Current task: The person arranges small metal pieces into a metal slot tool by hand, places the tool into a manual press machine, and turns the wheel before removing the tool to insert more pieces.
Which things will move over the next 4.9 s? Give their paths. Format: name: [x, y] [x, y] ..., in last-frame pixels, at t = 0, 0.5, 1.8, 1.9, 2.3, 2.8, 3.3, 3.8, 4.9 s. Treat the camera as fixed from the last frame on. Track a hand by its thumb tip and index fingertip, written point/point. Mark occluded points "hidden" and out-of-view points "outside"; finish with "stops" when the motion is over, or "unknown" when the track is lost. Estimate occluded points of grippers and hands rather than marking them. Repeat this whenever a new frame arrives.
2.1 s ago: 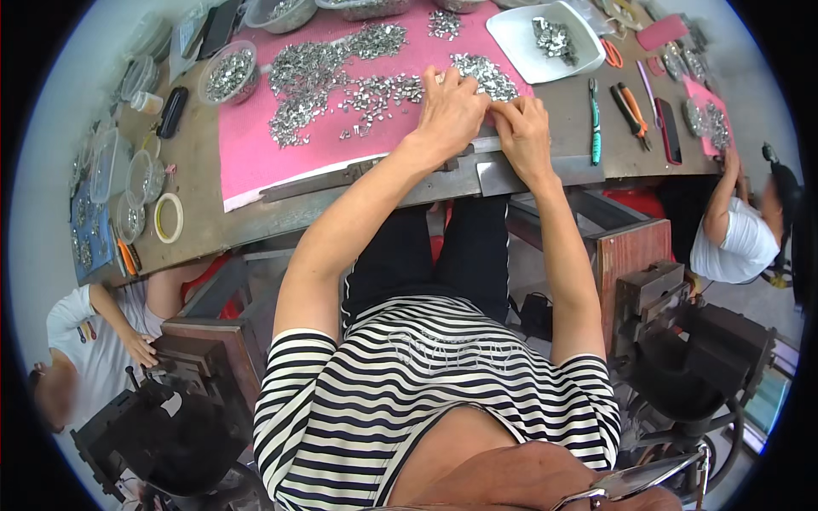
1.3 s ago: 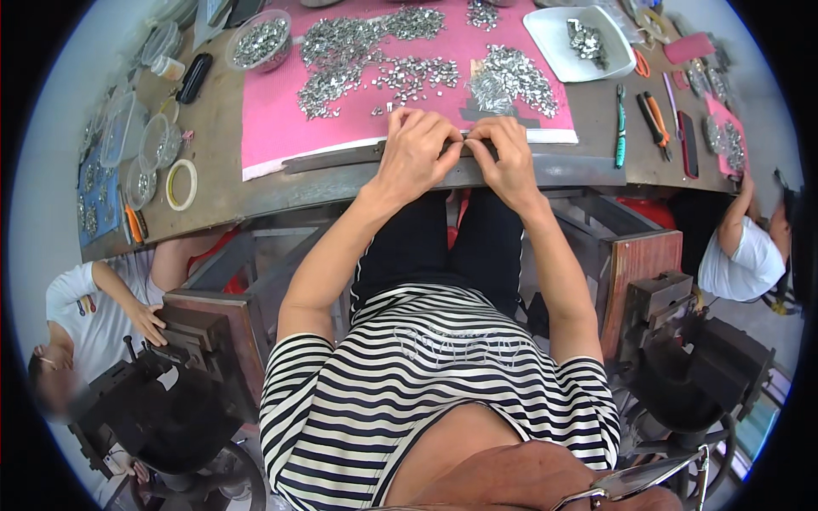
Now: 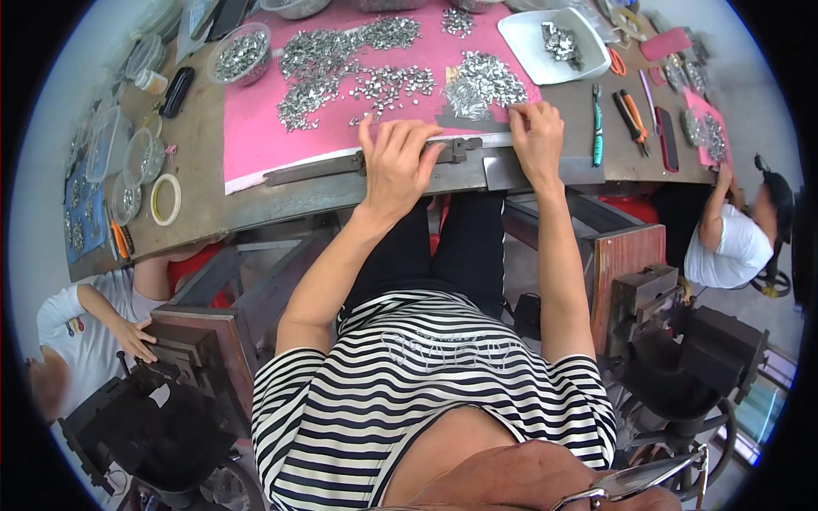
long dark metal slot tool: [383, 157] [380, 158] [365, 160] [365, 159] [385, 157] [382, 157] [378, 159] [366, 159] [373, 159]
left hand: [439, 145]/[437, 134] [404, 148]/[404, 141] [422, 148]/[425, 141] [425, 148]/[428, 140] [429, 156]/[434, 149] [430, 149]/[427, 134] [424, 148]/[426, 133] [419, 146]/[424, 129] [448, 150]/[447, 145]
right hand: [513, 112]/[514, 108] [514, 115]/[515, 112] [444, 153]/[442, 144] [452, 155]/[447, 145] [510, 127]/[508, 118] [498, 105]/[500, 101] [501, 103]/[501, 102] [461, 151]/[458, 142] [484, 138]/[485, 132]

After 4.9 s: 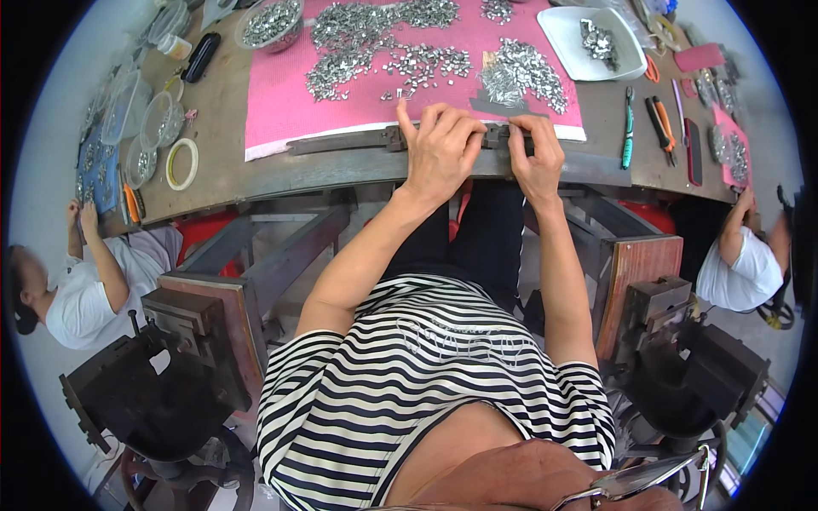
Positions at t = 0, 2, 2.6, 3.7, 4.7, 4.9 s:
left hand: [477, 135]/[477, 131] [364, 93]/[353, 65] [359, 110]/[361, 98] [395, 115]/[391, 112] [364, 87]/[363, 85] [367, 85]/[365, 82]
right hand: [515, 127]/[516, 121] [396, 74]/[389, 63] [418, 78]/[415, 73] [448, 119]/[455, 115] [407, 97]/[401, 91] [388, 88]/[386, 82]

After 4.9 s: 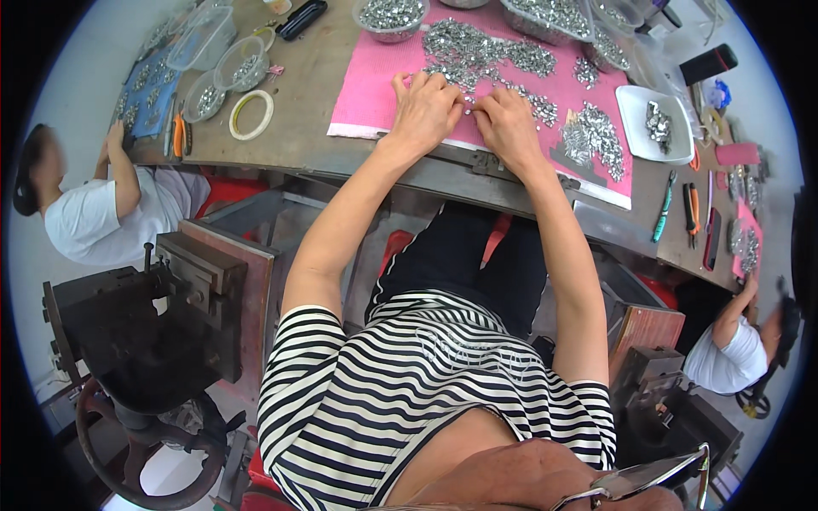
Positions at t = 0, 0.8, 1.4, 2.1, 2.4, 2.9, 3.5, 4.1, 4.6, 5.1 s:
left hand: [459, 104]/[458, 100] [506, 163]/[506, 157] [457, 112]/[458, 110] [456, 114]/[453, 108] [463, 113]/[457, 108] [465, 117]/[465, 114] [523, 168]/[524, 163] [480, 123]/[480, 119] [447, 105]/[447, 101] [444, 118]/[441, 117]
right hand: [477, 113]/[476, 107] [530, 168]/[533, 162] [523, 155]/[522, 147] [473, 111]/[468, 107] [483, 114]/[486, 110] [531, 169]/[536, 166] [546, 173]/[547, 166] [555, 173]/[557, 166] [558, 171]/[559, 165] [563, 169]/[564, 162]

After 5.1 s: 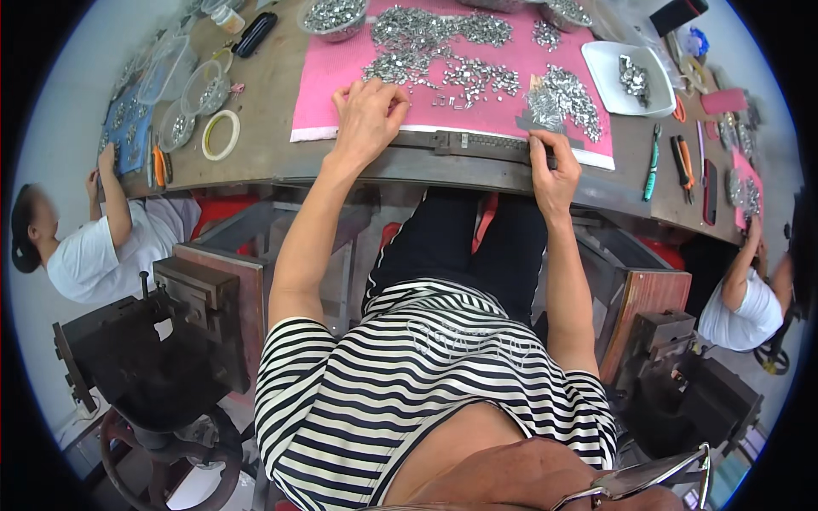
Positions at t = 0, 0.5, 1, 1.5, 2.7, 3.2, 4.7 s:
left hand: [405, 106]/[402, 105] [493, 145]/[491, 141] [476, 144]/[469, 126] [449, 161]/[437, 150] [455, 131]/[446, 100] [460, 138]/[459, 115] [467, 106]/[462, 104]
right hand: [535, 138]/[535, 131] [532, 141]/[533, 134] [528, 149]/[534, 138] [524, 169]/[534, 155] [501, 113]/[482, 93] [508, 131]/[494, 117] [498, 115]/[501, 113]

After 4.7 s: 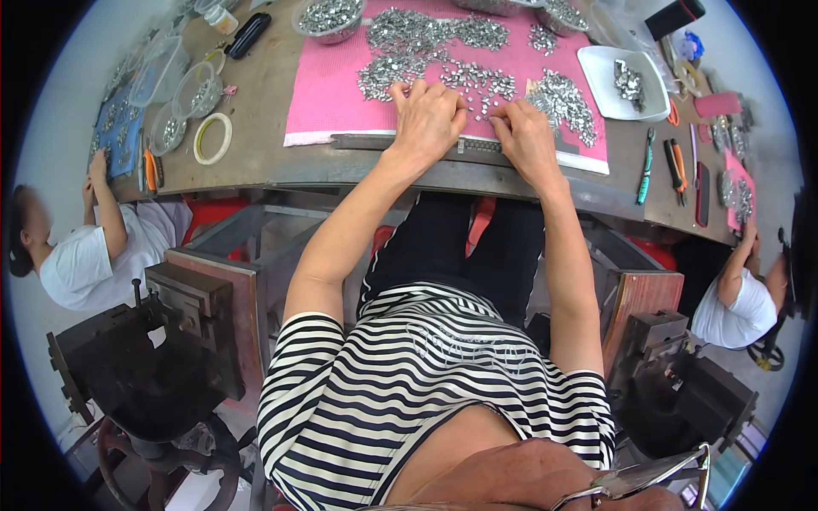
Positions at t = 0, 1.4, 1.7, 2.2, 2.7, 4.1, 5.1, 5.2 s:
left hand: [461, 110]/[456, 108] [464, 148]/[465, 139] [467, 149]/[467, 137] [466, 144]/[462, 136] [471, 144]/[468, 135] [467, 111]/[465, 106] [465, 101]/[461, 98] [464, 100]/[460, 97]
right hand: [492, 119]/[496, 117] [491, 130]/[489, 123] [481, 117]/[481, 110] [488, 147]/[493, 140] [487, 117]/[485, 109] [504, 126]/[509, 122] [503, 115]/[504, 110] [499, 107]/[501, 101]

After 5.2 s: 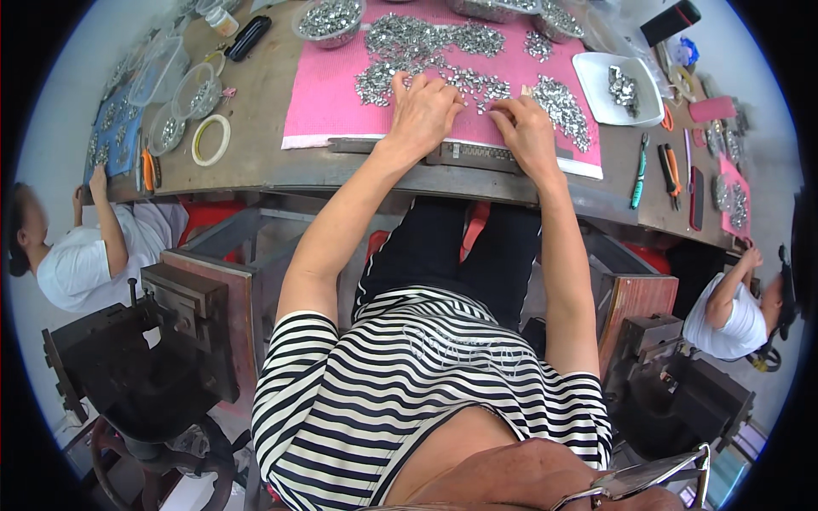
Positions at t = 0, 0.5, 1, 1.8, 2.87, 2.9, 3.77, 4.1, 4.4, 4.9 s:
long dark metal slot tool: [445, 153] [445, 153] [445, 153] [437, 152] [446, 151] [445, 151] [446, 153] [492, 157] [486, 160] [483, 164]
left hand: [460, 105]/[456, 102] [461, 103]/[460, 96] [465, 104]/[463, 97] [488, 154]/[490, 146] [481, 144]/[483, 138] [476, 142]/[479, 135] [352, 165]/[345, 140] [499, 171]/[506, 151] [480, 163]/[489, 146] [483, 173]/[491, 156]
right hand: [495, 112]/[497, 107] [482, 118]/[489, 116] [486, 113]/[491, 111] [509, 158]/[512, 148] [510, 111]/[513, 108] [511, 119]/[515, 116] [540, 150]/[542, 147] [543, 157]/[547, 149] [533, 171]/[529, 164] [552, 91]/[551, 85]

